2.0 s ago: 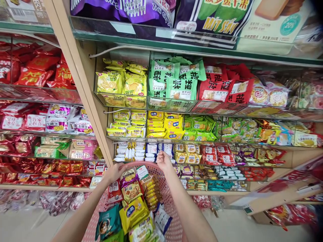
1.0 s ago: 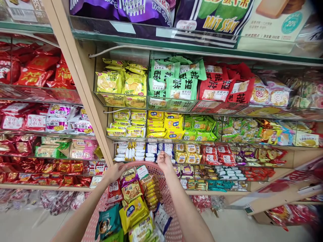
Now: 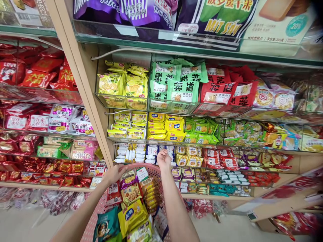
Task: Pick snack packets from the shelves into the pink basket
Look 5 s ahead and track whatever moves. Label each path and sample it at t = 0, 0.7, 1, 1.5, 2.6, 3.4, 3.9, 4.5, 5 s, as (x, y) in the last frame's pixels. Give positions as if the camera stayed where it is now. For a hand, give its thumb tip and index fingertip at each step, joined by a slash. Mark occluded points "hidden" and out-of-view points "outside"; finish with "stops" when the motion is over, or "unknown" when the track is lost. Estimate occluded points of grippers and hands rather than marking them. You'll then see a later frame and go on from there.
pink plastic basket: (136, 208) (135, 210) (135, 210) (136, 210) (137, 210) (136, 217) (136, 218) (135, 214) (135, 215)
white and blue snack packet: hidden hidden hidden (161, 159) (164, 159) (165, 203) (163, 219) (162, 221) (161, 221)
right hand: (163, 150)/(167, 151) (166, 152)/(167, 153) (166, 153)/(167, 154) (166, 157)/(166, 155) (170, 161)/(170, 161) (172, 208)/(175, 206) (172, 224)/(174, 222) (175, 230)/(176, 230) unknown

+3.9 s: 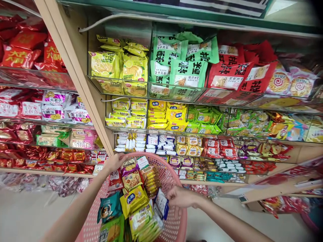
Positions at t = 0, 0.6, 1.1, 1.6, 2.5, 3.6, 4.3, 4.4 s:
pink plastic basket: (136, 201) (136, 198) (136, 199) (135, 200) (135, 201) (136, 197) (138, 192) (138, 191)
white and blue snack packet: (162, 202) (161, 204) (161, 204) (160, 205) (159, 209) (158, 206) (158, 198) (158, 198)
right hand: (171, 207)/(173, 205) (173, 211)/(174, 212) unknown

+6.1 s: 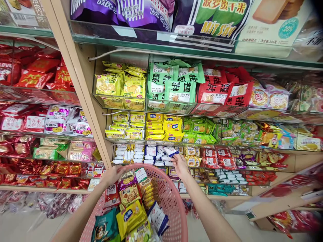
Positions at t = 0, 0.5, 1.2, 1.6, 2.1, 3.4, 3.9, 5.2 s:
pink plastic basket: (136, 208) (132, 219) (133, 219) (133, 218) (133, 217) (136, 208) (136, 208) (134, 213)
white and blue snack packet: (171, 151) (171, 186) (167, 219) (159, 217) (159, 219) (157, 215) stops
right hand: (174, 154)/(177, 157) (177, 178)/(178, 182) (163, 209)/(163, 208) (155, 208)/(154, 207) (152, 204)/(150, 207) (166, 152)/(164, 148) (167, 152)/(164, 149) (170, 160)/(164, 150)

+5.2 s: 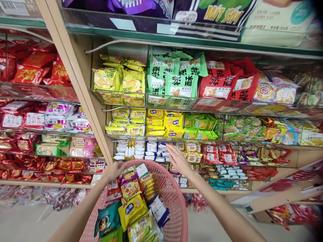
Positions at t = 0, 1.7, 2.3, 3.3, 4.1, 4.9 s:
white and blue snack packet: (164, 147) (157, 206) stops
white and blue snack packet: hidden hidden hidden (169, 144) (163, 161) (161, 188)
right hand: (170, 155)/(165, 145) (150, 194)/(153, 198) (154, 191)/(152, 193) (174, 154)/(172, 155) (171, 157)/(169, 159) (161, 176)/(162, 178)

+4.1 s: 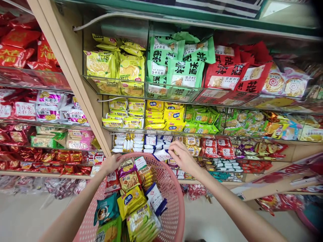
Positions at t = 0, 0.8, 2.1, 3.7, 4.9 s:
white and blue snack packet: (163, 155) (160, 182) (153, 196) stops
right hand: (171, 151)/(169, 153) (160, 170)/(161, 172) (146, 188)/(145, 190) (157, 140)/(156, 139) (154, 145)/(154, 146)

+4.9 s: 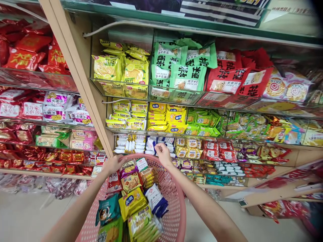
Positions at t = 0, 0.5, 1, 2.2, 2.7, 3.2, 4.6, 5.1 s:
pink plastic basket: (135, 201) (134, 202) (134, 201) (135, 202) (135, 203) hidden (132, 207) (132, 206)
white and blue snack packet: (152, 145) (150, 150) (150, 151) (151, 148) (149, 151) (152, 172) (156, 193) (154, 191)
right hand: (156, 147)/(155, 148) (157, 148)/(157, 150) (157, 148)/(156, 149) (157, 148)/(157, 149) (157, 150)/(157, 152) (159, 169)/(158, 170) (156, 198)/(149, 185) (154, 197)/(148, 184)

